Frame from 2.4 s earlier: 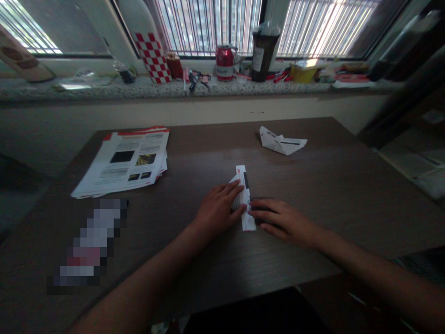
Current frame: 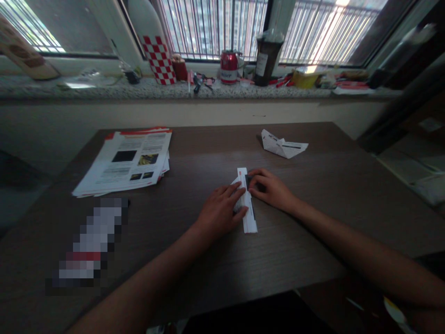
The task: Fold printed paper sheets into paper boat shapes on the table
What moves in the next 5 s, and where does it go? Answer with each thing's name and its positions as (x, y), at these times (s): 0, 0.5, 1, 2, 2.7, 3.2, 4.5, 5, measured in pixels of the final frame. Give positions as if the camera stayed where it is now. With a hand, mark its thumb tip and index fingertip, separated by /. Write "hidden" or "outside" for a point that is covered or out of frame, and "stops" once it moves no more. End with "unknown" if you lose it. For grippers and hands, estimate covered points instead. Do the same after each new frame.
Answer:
partly folded printed paper sheet: (244, 199) (244, 199) (244, 200) (238, 195) (238, 195) (239, 195) (239, 189) (239, 189)
left hand: (246, 208)/(246, 190) (246, 209)/(246, 190) (246, 208)/(246, 190) (240, 203)/(240, 186) (240, 203)/(240, 186) (240, 203)/(240, 186) (224, 201)/(239, 193) (231, 211)/(238, 197)
right hand: (250, 190)/(252, 191) (251, 187)/(252, 187) (246, 166)/(247, 167) (246, 192)/(247, 191) (254, 229)/(255, 228) (250, 215)/(252, 215) (253, 190)/(255, 188) (252, 198)/(246, 189)

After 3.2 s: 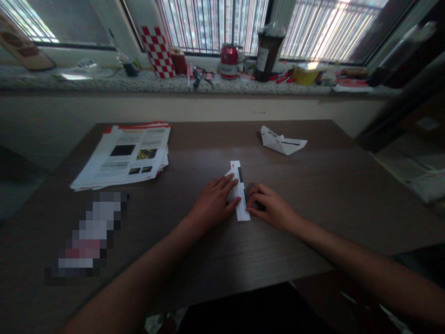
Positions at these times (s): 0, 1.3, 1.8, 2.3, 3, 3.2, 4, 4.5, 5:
partly folded printed paper sheet: (237, 190) (237, 184) (237, 185) (237, 185) (236, 180) (236, 175) (235, 179) (232, 183) (233, 184)
left hand: (239, 198)/(238, 181) (223, 197)/(238, 188) (230, 206)/(237, 192) (230, 200)/(236, 193) (228, 188)/(230, 188) (226, 184)/(229, 184) (223, 185)/(231, 178) (220, 186)/(229, 183) (219, 186)/(225, 185)
right hand: (248, 210)/(250, 209) (252, 185)/(254, 184) (251, 193)/(245, 184) (249, 194)/(245, 188) (251, 187)/(244, 179) (248, 192)/(239, 180) (242, 192)/(234, 186) (243, 192)/(235, 188) (245, 191)/(241, 190)

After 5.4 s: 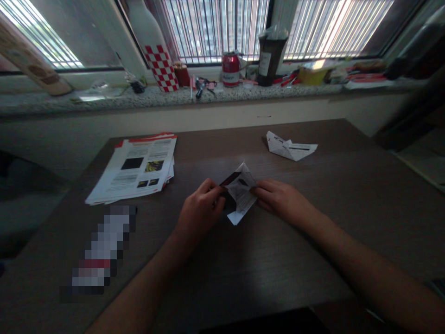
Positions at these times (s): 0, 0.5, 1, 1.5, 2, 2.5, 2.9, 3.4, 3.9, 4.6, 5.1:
partly folded printed paper sheet: (238, 194) (241, 195) (241, 198) (245, 199) (245, 200) (246, 201) (247, 201) (247, 202) stops
left hand: (220, 196)/(226, 192) (223, 195)/(230, 191) (221, 196)/(228, 187) (221, 200)/(232, 193) (222, 206)/(235, 202) (237, 207)/(242, 192) (241, 203)/(245, 190) (242, 203)/(244, 188) (240, 212)/(247, 206) (236, 218)/(241, 213) (235, 216)/(241, 212)
right hand: (256, 199)/(251, 197) (257, 199)/(248, 194) (258, 196)/(253, 194) (261, 194)/(250, 187) (264, 199)/(251, 196) (263, 203)/(249, 199) (260, 203)/(250, 200) (258, 201)/(250, 199) (257, 203)/(248, 202) (258, 217)/(243, 216) (247, 213)/(246, 209)

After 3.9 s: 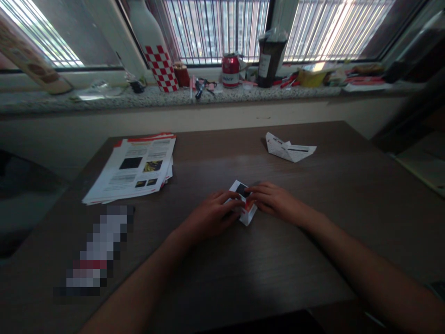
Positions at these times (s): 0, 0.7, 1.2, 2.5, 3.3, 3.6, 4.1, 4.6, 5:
left hand: (238, 213)/(246, 208) (234, 219)/(239, 215) (233, 217)/(240, 213) (232, 217)/(238, 215) (232, 217)/(241, 209) (233, 223)/(242, 215) (233, 224)/(243, 214) (233, 218)/(244, 209) (229, 207)/(237, 203)
right hand: (255, 204)/(246, 203) (257, 218)/(241, 217) (245, 214)/(245, 210) (243, 215)/(247, 217) (244, 216)/(244, 214) (255, 205)/(251, 205) (261, 226)/(248, 217) (261, 215)/(246, 214) (262, 208)/(249, 202)

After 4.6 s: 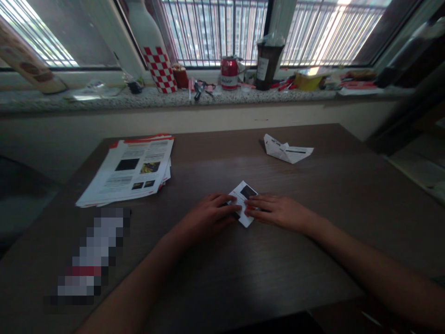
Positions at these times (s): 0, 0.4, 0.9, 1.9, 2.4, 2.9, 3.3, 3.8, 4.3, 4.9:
partly folded printed paper sheet: (243, 203) (243, 197) (246, 196) (246, 207) (247, 208) (249, 212) (248, 208) (247, 203) stops
left hand: (233, 219)/(243, 210) (228, 208)/(236, 204) (226, 199)/(231, 195) (229, 207)/(238, 193) (229, 208)/(237, 196) (233, 212)/(239, 204) (239, 215)/(236, 209) (234, 213)/(244, 203) (236, 213)/(243, 204) (231, 209)/(236, 209)
right hand: (260, 217)/(246, 215) (262, 209)/(248, 203) (264, 198)/(258, 195) (254, 208)/(248, 190) (254, 208)/(247, 195) (256, 209)/(247, 201) (253, 220)/(243, 205) (258, 213)/(244, 209) (256, 215)/(241, 208) (253, 217)/(240, 210)

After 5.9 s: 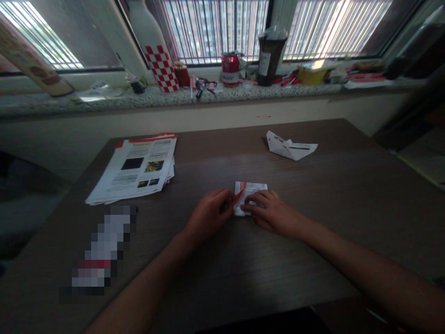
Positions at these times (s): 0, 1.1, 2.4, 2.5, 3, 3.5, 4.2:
partly folded printed paper sheet: (250, 199) (250, 196) (245, 199) (245, 199) (244, 200) (240, 199) (239, 201)
left hand: (232, 205)/(235, 203) (234, 211)/(241, 206) (242, 208)/(242, 189) (242, 208)/(242, 189) (241, 209)/(241, 189) (244, 211)/(241, 189) (244, 212)/(240, 188)
right hand: (253, 216)/(240, 209) (259, 213)/(250, 200) (249, 212)/(243, 188) (248, 213)/(243, 187) (249, 214)/(244, 189) (253, 212)/(241, 196) (252, 213)/(241, 193)

